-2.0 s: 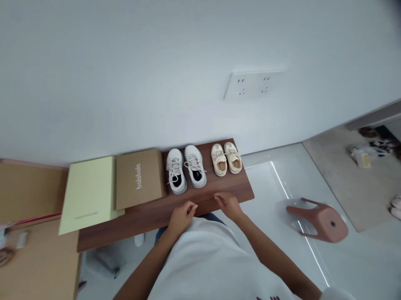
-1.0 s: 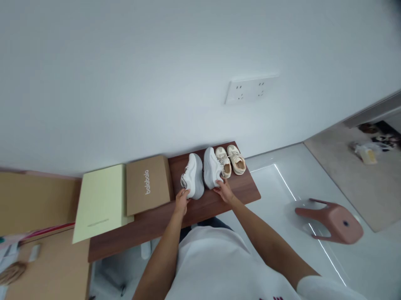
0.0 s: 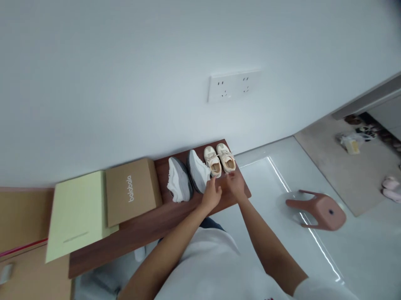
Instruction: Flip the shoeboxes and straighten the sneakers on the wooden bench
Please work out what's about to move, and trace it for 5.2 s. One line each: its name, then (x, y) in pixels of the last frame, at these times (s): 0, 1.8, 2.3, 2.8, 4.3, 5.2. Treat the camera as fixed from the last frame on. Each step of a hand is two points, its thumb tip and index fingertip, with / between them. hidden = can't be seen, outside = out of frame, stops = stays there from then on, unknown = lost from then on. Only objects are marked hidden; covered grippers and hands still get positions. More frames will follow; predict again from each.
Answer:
brown balabala shoebox: (132, 191) (132, 191) (132, 191) (120, 205) (135, 194) (128, 199)
left hand: (219, 188)/(216, 175) (116, 233)/(113, 229) (112, 224)/(112, 215) (107, 248)/(102, 228) (107, 233)/(115, 218) (45, 246)/(62, 239)
right hand: (223, 175)/(226, 176) (191, 193)/(194, 183) (147, 204)/(158, 192) (136, 213)/(135, 214) (158, 212)/(165, 202) (98, 229)/(106, 220)

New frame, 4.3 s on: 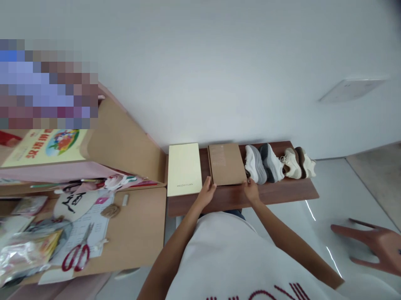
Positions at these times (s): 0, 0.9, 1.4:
left hand: (214, 184)/(210, 178) (169, 182)/(173, 182) (176, 195)/(172, 185)
right hand: (244, 181)/(245, 177) (199, 182)/(199, 179) (192, 184)/(188, 184)

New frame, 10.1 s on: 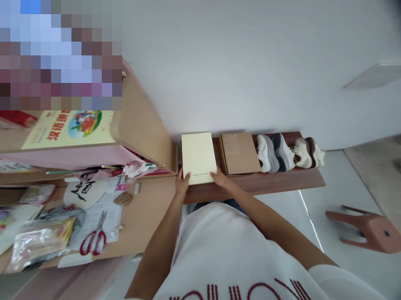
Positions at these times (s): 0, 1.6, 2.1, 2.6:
right hand: (208, 172)/(214, 164) (252, 158)/(256, 149) (247, 155)/(244, 154) (246, 156)/(241, 150)

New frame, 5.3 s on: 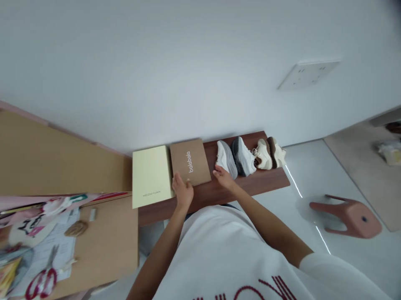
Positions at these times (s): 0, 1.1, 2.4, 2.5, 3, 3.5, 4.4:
white lace-up sneaker: (226, 158) (224, 159) (216, 156) stops
white lace-up sneaker: (244, 156) (242, 155) (233, 152) stops
small cream sneaker: (263, 154) (263, 154) (263, 154) (263, 154) (263, 154) (262, 153) (252, 147)
small cream sneaker: (276, 152) (276, 152) (276, 152) (276, 152) (276, 152) (277, 151) (268, 144)
left hand: (188, 180)/(178, 171) (226, 177)/(224, 173) (224, 172)/(224, 171) (226, 172)/(224, 170) (241, 174)/(240, 167) (259, 170)/(257, 163) (263, 159)/(261, 158)
right hand: (213, 170)/(214, 165) (246, 168)/(248, 168) (234, 168)/(235, 167) (234, 168)/(235, 166) (260, 166)/(259, 162) (284, 164)/(285, 158) (271, 155)/(269, 152)

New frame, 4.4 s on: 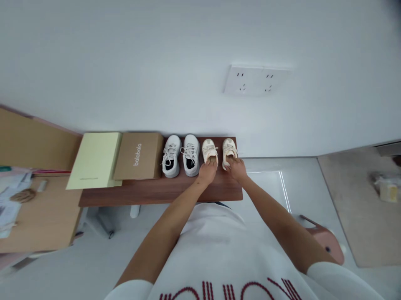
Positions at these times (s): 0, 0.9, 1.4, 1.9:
left hand: (215, 169)/(216, 167) (212, 169)/(214, 165) (202, 189)/(204, 184) (178, 213)/(182, 215)
right hand: (226, 166)/(227, 163) (224, 168)/(224, 165) (227, 180)/(224, 176) unknown

